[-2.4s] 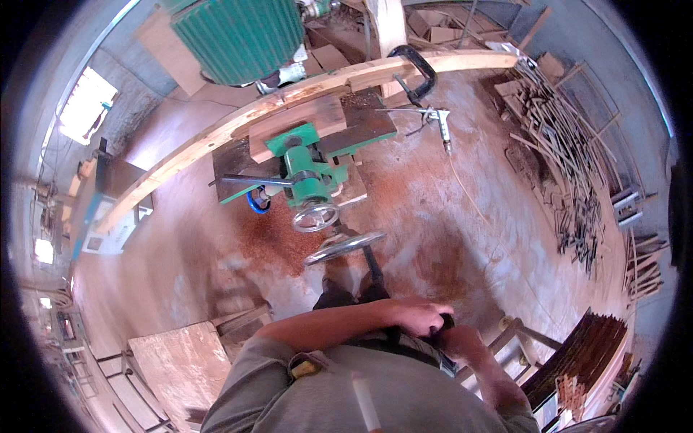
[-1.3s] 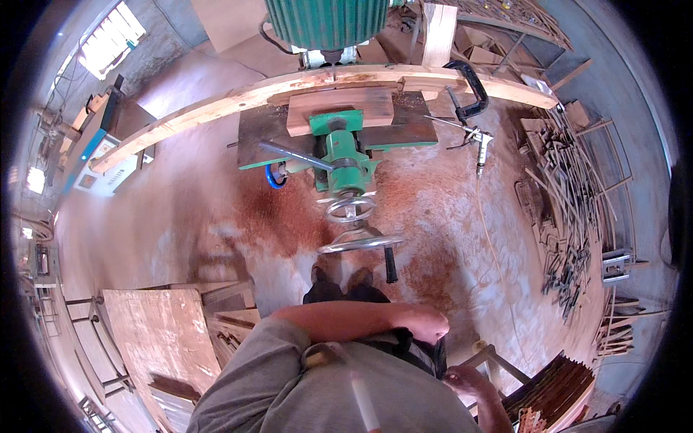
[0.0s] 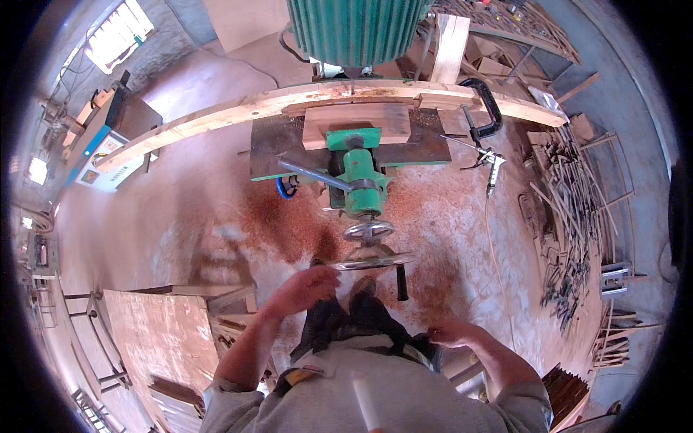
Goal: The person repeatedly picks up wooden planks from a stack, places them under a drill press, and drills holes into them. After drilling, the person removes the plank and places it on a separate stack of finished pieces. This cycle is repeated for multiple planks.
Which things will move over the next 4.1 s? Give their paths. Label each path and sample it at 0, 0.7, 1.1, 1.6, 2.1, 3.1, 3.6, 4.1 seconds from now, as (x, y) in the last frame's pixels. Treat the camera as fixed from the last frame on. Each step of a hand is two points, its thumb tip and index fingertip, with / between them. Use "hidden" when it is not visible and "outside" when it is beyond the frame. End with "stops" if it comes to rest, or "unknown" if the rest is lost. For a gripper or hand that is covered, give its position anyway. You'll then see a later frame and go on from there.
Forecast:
brown wooden plank: (352, 101) (352, 101) (352, 101) (352, 101) (352, 101) (247, 128) (194, 146) (348, 200)
metal clamp lever: (314, 175) (314, 175) (314, 175) (291, 176) (333, 167) (408, 182) (408, 182) hidden
left hand: (334, 286)/(342, 281) (269, 179)/(275, 176) (273, 150)/(278, 149) (275, 131)/(283, 135) (291, 138)/(294, 143) (190, 139)/(197, 141) (147, 172)/(150, 162) (199, 214)/(214, 198)
right hand: (430, 340)/(432, 338) (398, 341)/(400, 341) (363, 298)/(363, 290) (267, 170)/(286, 178) (307, 158)/(319, 174) (474, 201)/(470, 204) (434, 158)/(431, 154) (369, 272)/(374, 231)

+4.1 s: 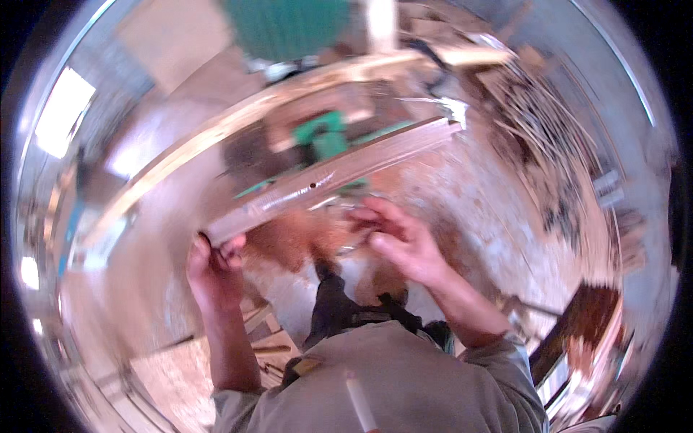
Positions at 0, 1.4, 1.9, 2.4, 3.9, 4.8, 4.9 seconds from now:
brown wooden plank: (330, 179) (546, 396) (542, 398) hidden hidden hidden hidden
brown wooden plank: hidden hidden hidden hidden outside (164, 387) (165, 349)
left hand: (195, 241)/(205, 222) (470, 278)/(468, 274) (462, 285)/(459, 276) (421, 317)/(416, 308) outside outside (183, 409)/(181, 402)
right hand: (373, 238)/(364, 200) (543, 403)/(542, 404) (541, 405)/(541, 407) (520, 324)/(517, 325) (353, 303)/(357, 301) (366, 303)/(367, 301) (380, 298)/(379, 294)

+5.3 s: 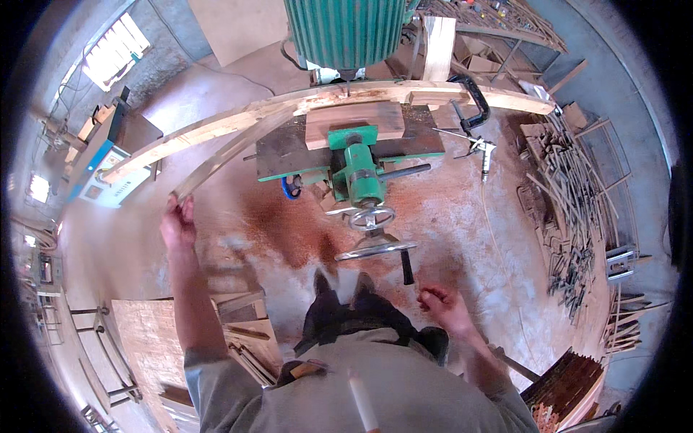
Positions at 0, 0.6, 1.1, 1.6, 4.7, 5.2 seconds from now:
brown wooden plank: (233, 149) (279, 116) (306, 122) (348, 111) (341, 111) (340, 112)
left hand: (171, 199)/(176, 194) (213, 133)/(216, 132) (247, 130)/(250, 135) (290, 118)/(291, 125) stops
right hand: (422, 296)/(417, 293) (420, 279)/(415, 279) (417, 262)/(412, 260) (443, 204)/(439, 203) unknown

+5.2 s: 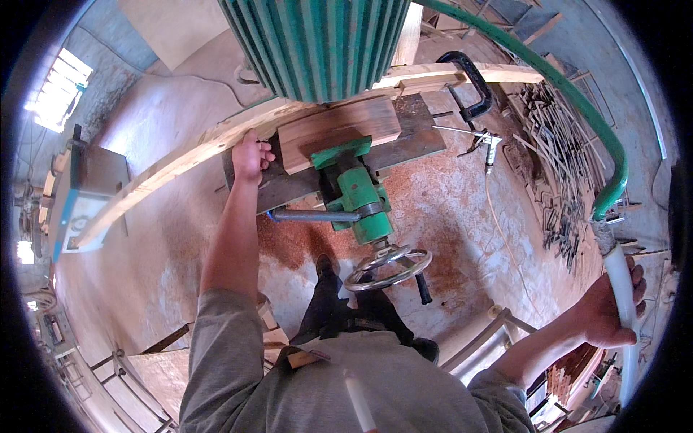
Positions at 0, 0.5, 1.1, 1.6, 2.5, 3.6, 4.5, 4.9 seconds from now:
brown wooden plank: (316, 111) (319, 108) (321, 107) (324, 107) (268, 137) (508, 320) (524, 415) (526, 417)
green drill feed lever with white grip: (619, 173) (589, 190) (614, 173) hidden hidden hidden hidden hidden
left hand: (254, 131)/(263, 141) (253, 131)/(262, 141) (258, 130)/(264, 137) (264, 129)/(269, 134) (207, 159)/(212, 160) (436, 346)/(439, 330) (432, 331)/(431, 320) (394, 341)/(394, 332)
right hand: (630, 345)/(638, 306) (595, 341)/(603, 313) (636, 335)/(643, 299) unknown

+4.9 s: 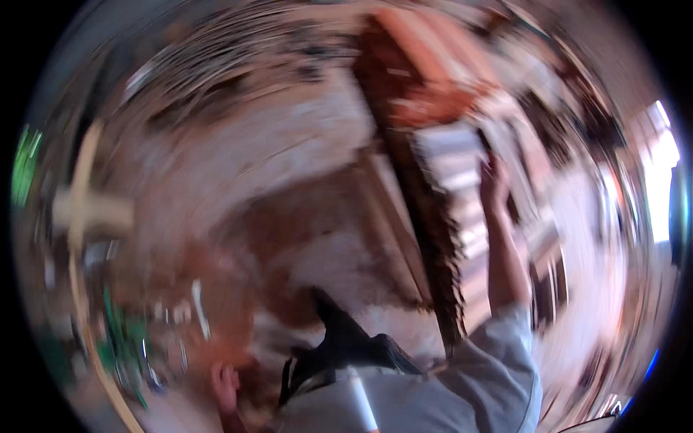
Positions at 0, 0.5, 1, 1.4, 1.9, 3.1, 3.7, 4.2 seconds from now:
brown wooden plank: hidden outside outside outside outside (136, 399) (129, 367) (112, 337)
left hand: (228, 368)/(225, 363) outside outside outside outside outside (141, 416)/(141, 413) (120, 378)/(126, 377)
right hand: (479, 165)/(483, 158) (274, 331)/(281, 328) (254, 378)/(257, 374) (255, 375)/(259, 370) (264, 370)/(268, 365) (234, 287)/(238, 287) (237, 302)/(243, 305) (172, 288)/(179, 290)

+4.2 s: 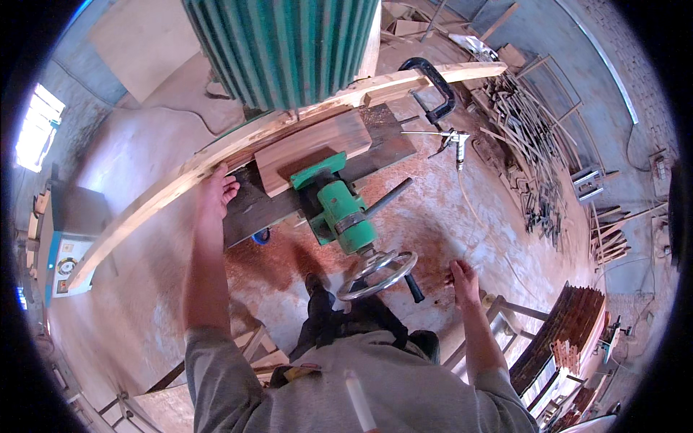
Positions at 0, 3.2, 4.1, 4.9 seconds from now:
brown wooden plank: (284, 134) (297, 128) stops
green drill feed lever with white grip: hidden (602, 129) (574, 158) (546, 179)
left hand: (224, 163)/(224, 169) (239, 155)/(242, 161) stops

